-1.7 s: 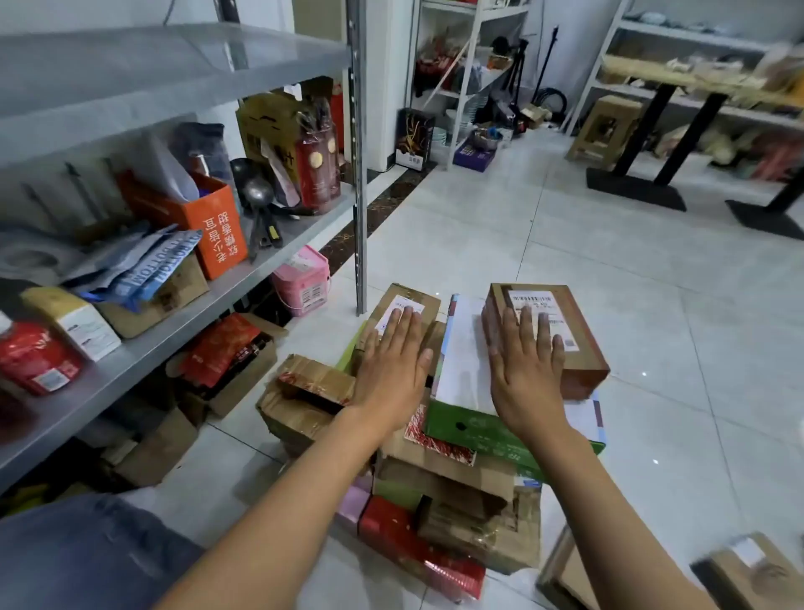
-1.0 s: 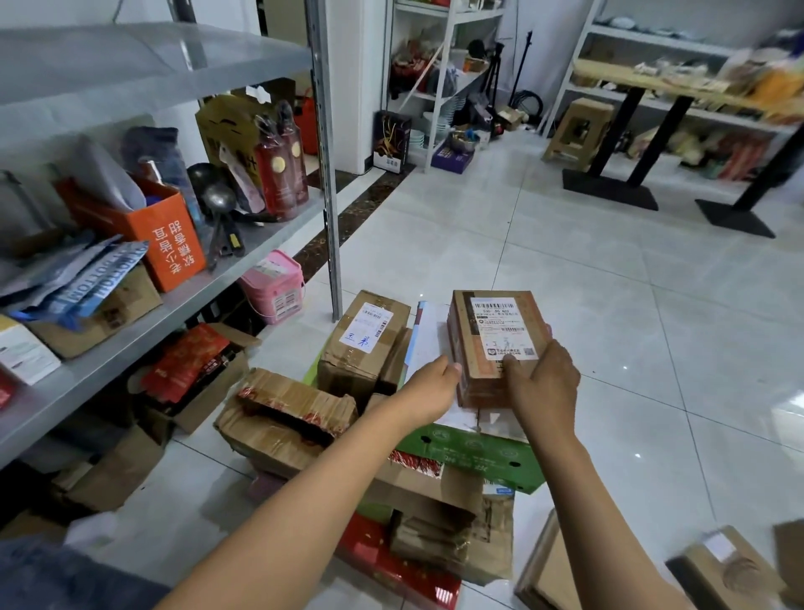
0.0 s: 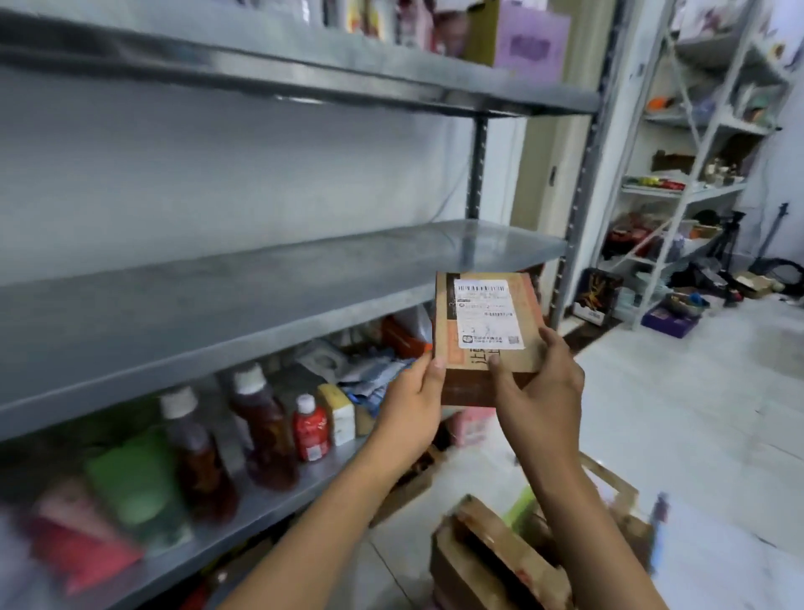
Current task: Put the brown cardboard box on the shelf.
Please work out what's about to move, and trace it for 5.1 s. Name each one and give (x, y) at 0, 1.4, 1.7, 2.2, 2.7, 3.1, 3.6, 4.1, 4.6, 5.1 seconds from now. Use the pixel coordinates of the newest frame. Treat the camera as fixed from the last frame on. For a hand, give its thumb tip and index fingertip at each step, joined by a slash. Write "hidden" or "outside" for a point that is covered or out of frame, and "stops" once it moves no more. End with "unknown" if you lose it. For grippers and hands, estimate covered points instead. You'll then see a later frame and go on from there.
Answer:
small reddish-brown box with white shipping label: (487, 333) outside outside outside outside outside outside outside outside outside
left hand: (445, 353)/(459, 353) outside outside outside outside outside outside outside outside (95, 258)/(89, 212)
right hand: (496, 352)/(539, 321) outside outside outside outside outside outside outside outside (213, 272)/(201, 218)

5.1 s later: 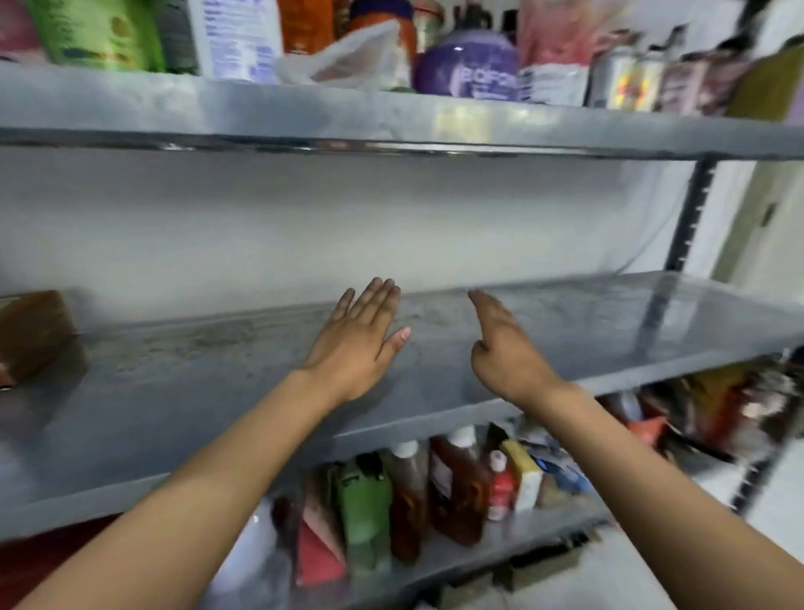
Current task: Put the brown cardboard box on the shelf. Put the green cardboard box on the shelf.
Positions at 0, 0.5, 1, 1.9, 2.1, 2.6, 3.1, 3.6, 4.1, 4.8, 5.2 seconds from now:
green and white cardboard fruit box: hidden outside outside outside outside outside outside outside (706, 367) (307, 343) (222, 341)
left hand: (408, 326)/(397, 281) (739, 437)/(709, 367) outside outside outside outside outside outside (592, 317)/(586, 290) (215, 346)/(176, 246) (152, 280)/(124, 195)
right hand: (487, 343)/(475, 288) (796, 451)/(784, 379) outside outside outside outside outside outside (766, 369)/(801, 366) (374, 314)/(401, 301) (286, 359)/(333, 317)

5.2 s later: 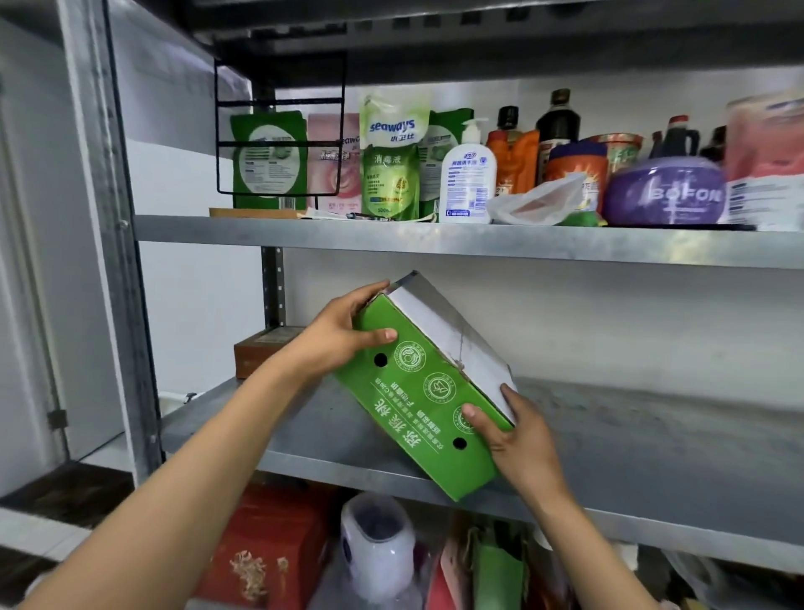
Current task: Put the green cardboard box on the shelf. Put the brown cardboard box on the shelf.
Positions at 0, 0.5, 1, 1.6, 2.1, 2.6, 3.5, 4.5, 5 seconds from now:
green and white cardboard fruit box: (425, 381) (422, 373) (367, 364) (325, 343) (318, 327) (321, 324) (342, 332) stops
left hand: (396, 336)/(391, 285) (400, 341)/(363, 331) (349, 346)/(338, 312) (301, 367)/(302, 358) (294, 354)/(297, 346) (299, 351)/(296, 344) (437, 396)/(453, 354) outside outside
right hand: (460, 405)/(498, 385) (454, 402)/(485, 398) (382, 416)/(412, 371) (350, 386)/(366, 356) (334, 359)/(351, 335) (331, 353)/(349, 333) (476, 389)/(475, 359) outside unknown

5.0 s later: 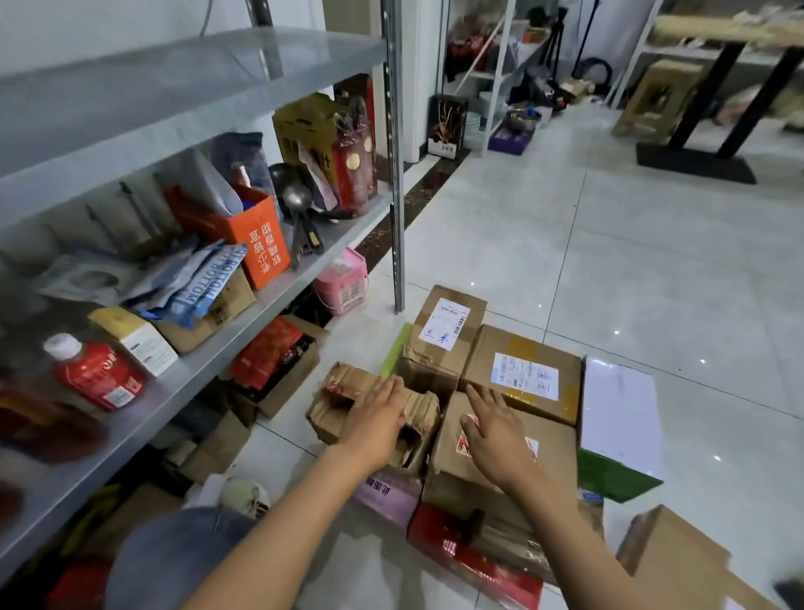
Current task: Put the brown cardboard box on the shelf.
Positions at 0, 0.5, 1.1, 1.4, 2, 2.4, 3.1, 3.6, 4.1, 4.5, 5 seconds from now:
brown cardboard box with red-scribbled label: (502, 459) (502, 459) (503, 455) (500, 456) (507, 471) (507, 422) (203, 206) outside hidden hidden hidden
left hand: (398, 410)/(399, 368) (464, 453)/(472, 414) (464, 476)/(470, 438) (455, 485)/(469, 442) (462, 477)/(468, 437) (440, 437)/(431, 380) (85, 320)/(16, 206) outside unknown
right hand: (465, 411)/(469, 380) (520, 466)/(532, 433) (543, 513)/(564, 462) (550, 503)/(560, 462) (579, 501)/(571, 466) (584, 423)/(571, 371) (254, 123)/(318, 182) unknown

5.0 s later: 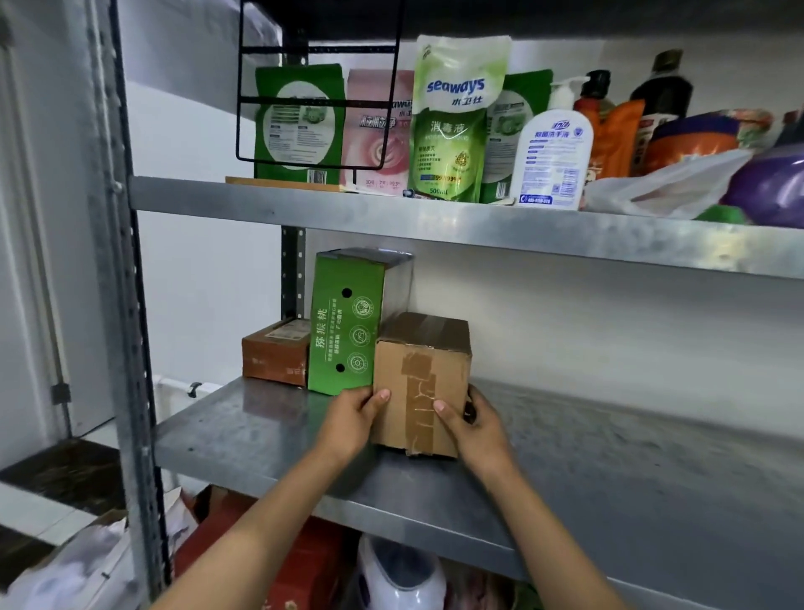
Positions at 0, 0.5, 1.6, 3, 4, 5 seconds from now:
brown cardboard box with red-scribbled label: (421, 384) (415, 365) (417, 350) stops
left hand: (388, 392)/(392, 411) (382, 372)/(375, 384) (422, 399)/(441, 369) unknown
right hand: (434, 402)/(447, 383) (424, 381)/(432, 371) (481, 399)/(491, 372) unknown

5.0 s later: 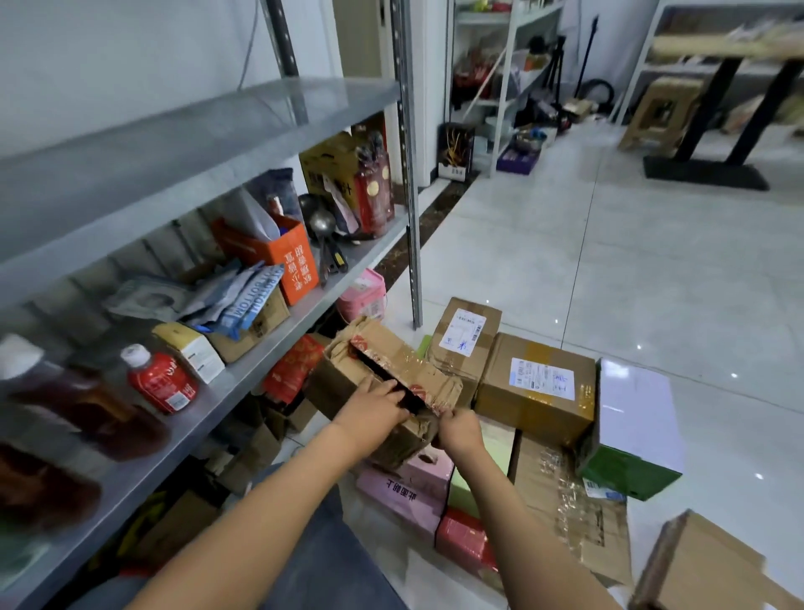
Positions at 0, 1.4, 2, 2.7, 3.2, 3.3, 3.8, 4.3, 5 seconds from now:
worn brown cardboard box with red-printed tape: (383, 390) outside outside hidden hidden hidden outside outside hidden
left hand: (391, 417)/(411, 404) outside unknown
right hand: (444, 410)/(436, 426) (52, 196)/(60, 182) outside unknown

